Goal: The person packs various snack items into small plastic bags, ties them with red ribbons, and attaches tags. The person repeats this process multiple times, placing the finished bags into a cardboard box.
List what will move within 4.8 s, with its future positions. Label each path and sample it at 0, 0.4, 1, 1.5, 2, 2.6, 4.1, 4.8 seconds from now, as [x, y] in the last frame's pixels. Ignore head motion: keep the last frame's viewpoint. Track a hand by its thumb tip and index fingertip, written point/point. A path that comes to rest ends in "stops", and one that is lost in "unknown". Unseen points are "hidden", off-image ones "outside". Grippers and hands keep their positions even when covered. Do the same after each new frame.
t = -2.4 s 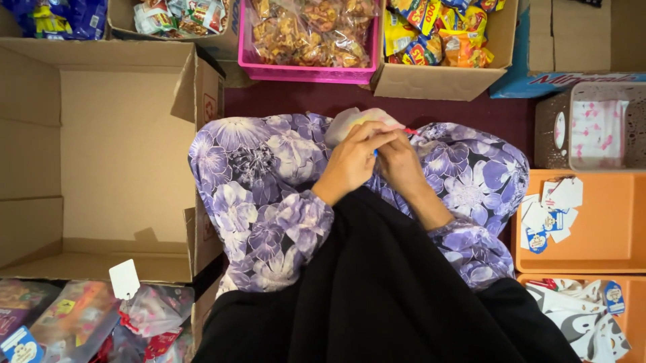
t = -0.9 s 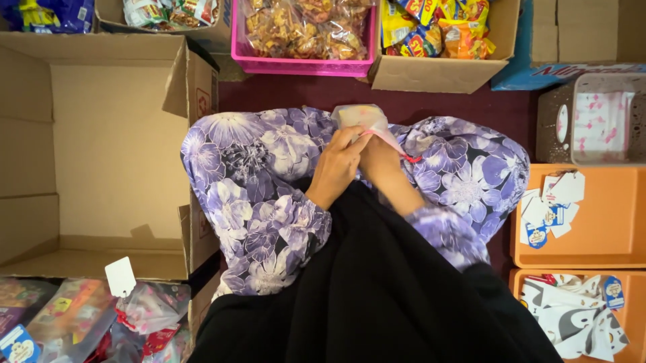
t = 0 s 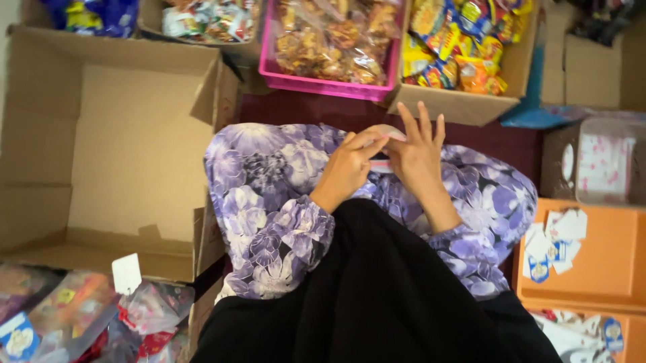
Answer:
translucent bag with red drawstring: [382, 146] [367, 152] [290, 54] [267, 8] [299, 57] [378, 142] [380, 147] [370, 146]
yellow and blue snack packet: hidden [367, 147] hidden hidden [303, 40] hidden hidden hidden
white, green and brown snack packet: hidden hidden hidden hidden [224, 8] [376, 148] [395, 152] [382, 158]
left hand: [367, 160]/[387, 141] [351, 158]/[358, 145] [237, 36]/[239, 22] outside [224, 24]/[214, 3] [362, 159]/[371, 136] [370, 174]/[375, 145] [362, 180]/[378, 142]
right hand: [387, 149]/[386, 142] [380, 147]/[375, 140] [322, 42]/[307, 26] outside [324, 49]/[312, 31] [389, 164]/[384, 135] [406, 166]/[417, 151] [388, 161]/[394, 157]

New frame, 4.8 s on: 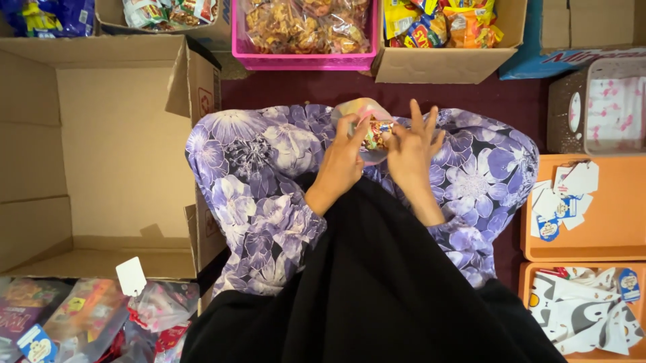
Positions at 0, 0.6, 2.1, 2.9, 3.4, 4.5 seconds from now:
translucent bag with red drawstring: [361, 123] [356, 118] outside [176, 15] [349, 114] [358, 120]
white, green and brown snack packet: [376, 134] [370, 128] hidden [177, 20] hidden hidden
blue cookie packet: hidden hidden hidden outside [350, 99] [365, 114]
left hand: [357, 160]/[370, 118] [353, 156]/[367, 112] [93, 20]/[87, 13] [92, 14]/outside [339, 102]/[340, 82] [348, 144]/[348, 146]
right hand: [383, 136]/[389, 131] [374, 126]/[383, 116] outside [189, 1]/outside [368, 111]/[368, 99] [362, 131]/[361, 116]

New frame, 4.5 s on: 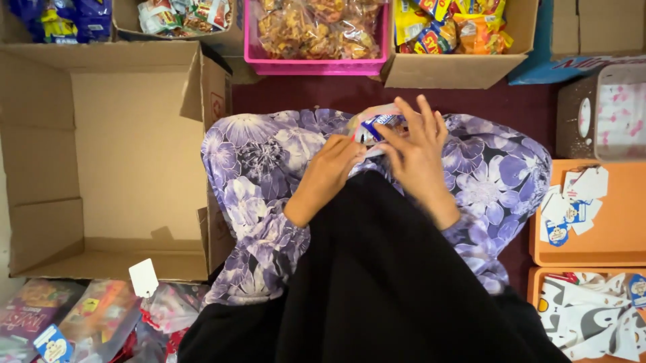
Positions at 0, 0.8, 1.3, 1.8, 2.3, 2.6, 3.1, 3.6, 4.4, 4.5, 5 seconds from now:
translucent bag with red drawstring: [373, 131] [368, 133] [369, 127] [376, 132] [371, 128] [366, 125] [400, 136] [418, 136] [447, 142] [445, 141] [423, 135]
left hand: [364, 155]/[363, 157] [374, 148]/[358, 128] [360, 140]/[359, 136] [348, 151]/[351, 137] [305, 119]/[300, 124] [271, 118]/[269, 125] [410, 133]/[399, 144] [433, 172]/[435, 168] [474, 182]/[475, 181] [473, 182]/[473, 180] [455, 177]/[458, 172]
right hand: [377, 142]/[376, 127] [381, 148]/[379, 139] [375, 134]/[380, 130] [411, 141]/[409, 116] [466, 119]/[461, 118] [482, 113]/[477, 113] [463, 150]/[464, 146] [519, 166]/[523, 160] [540, 204]/[575, 208] [542, 209]/[574, 208] [572, 199]/[581, 182]

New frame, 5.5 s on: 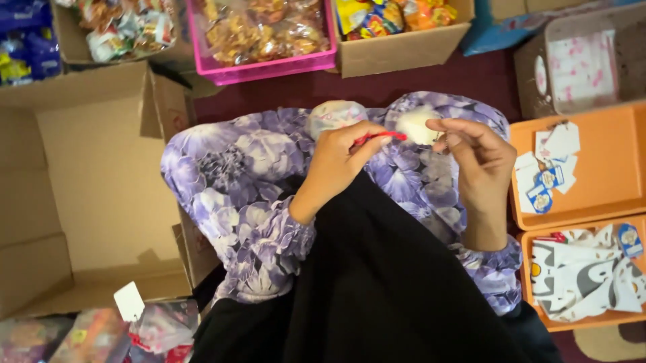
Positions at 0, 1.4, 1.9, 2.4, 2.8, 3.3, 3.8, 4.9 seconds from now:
translucent bag with red drawstring: [336, 119] [318, 106] [310, 106] [308, 116] [309, 122] [319, 113] [327, 118] [316, 138]
blue and white paper tag: [419, 126] [368, 128] hidden hidden hidden hidden [347, 141] [317, 166]
left hand: [389, 140]/[392, 134] [340, 124]/[351, 99] [327, 118]/[330, 82] [342, 137]/[335, 83] [343, 142]/[334, 90] [352, 156]/[345, 145] [264, 124]/[266, 147] [325, 128]/[322, 95]
right hand: [446, 137]/[443, 119] [405, 106]/[398, 98] [380, 121]/[364, 114] [350, 146]/[340, 147] [362, 119]/[368, 113] [358, 137]/[354, 130] [424, 73]/[425, 69] [319, 107]/[308, 107]

